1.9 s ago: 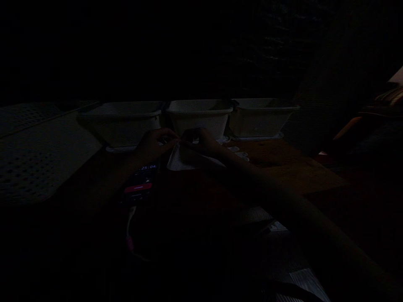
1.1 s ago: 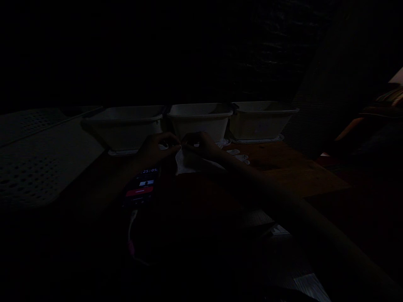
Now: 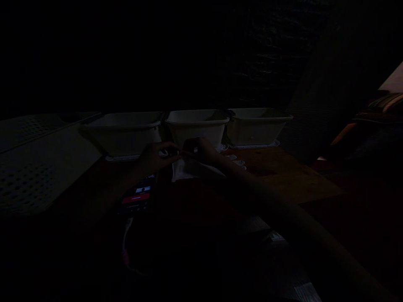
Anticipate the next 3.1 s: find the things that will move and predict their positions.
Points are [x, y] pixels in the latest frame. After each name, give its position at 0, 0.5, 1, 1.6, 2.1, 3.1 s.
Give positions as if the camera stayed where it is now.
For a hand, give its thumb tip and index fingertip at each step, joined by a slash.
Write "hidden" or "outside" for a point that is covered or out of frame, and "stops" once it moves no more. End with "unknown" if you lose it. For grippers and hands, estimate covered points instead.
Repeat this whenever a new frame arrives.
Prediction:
white fabric gloves: [192, 169] [191, 169] [191, 169] [191, 169] [185, 161] [183, 145]
left hand: [181, 157]/[181, 151] [178, 152]/[177, 149] [177, 151]/[175, 150] [180, 156]/[179, 149] [174, 146]/[172, 144] [161, 136]/[159, 133]
right hand: [183, 153]/[185, 153] [182, 153]/[182, 152] [182, 153]/[183, 152] [183, 150]/[182, 149] [179, 167]/[178, 150] [195, 148]/[192, 142]

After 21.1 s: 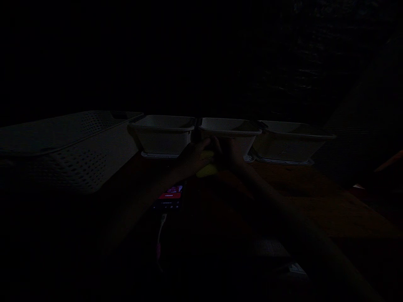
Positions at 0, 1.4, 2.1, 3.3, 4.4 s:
black and yellow gloves: [209, 158] [213, 152] [211, 154] [214, 151] [210, 149]
left hand: [215, 158]/[216, 145] [212, 151]/[211, 143] [206, 159]/[210, 153] [210, 161]/[209, 154] [208, 157]/[203, 153]
right hand: [211, 139]/[210, 148] [224, 131]/[219, 139] [211, 139]/[210, 145] [221, 131]/[220, 140] [211, 138]/[214, 146]

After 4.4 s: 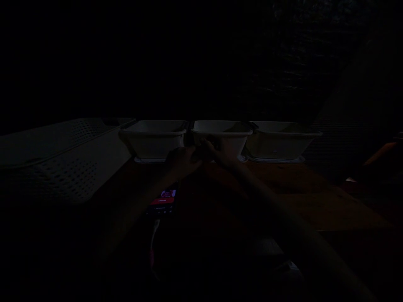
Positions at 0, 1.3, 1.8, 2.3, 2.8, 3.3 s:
black and yellow gloves: [203, 152] [200, 145] [200, 145] [200, 145] [200, 146] [206, 142]
left hand: [201, 160]/[196, 156] [203, 151]/[200, 152] [206, 150]/[203, 147] unknown
right hand: [202, 141]/[206, 148] [204, 138]/[204, 135] [203, 140]/[203, 136] [203, 141]/[203, 133] [204, 139]/[204, 131] [214, 129]/[212, 123]

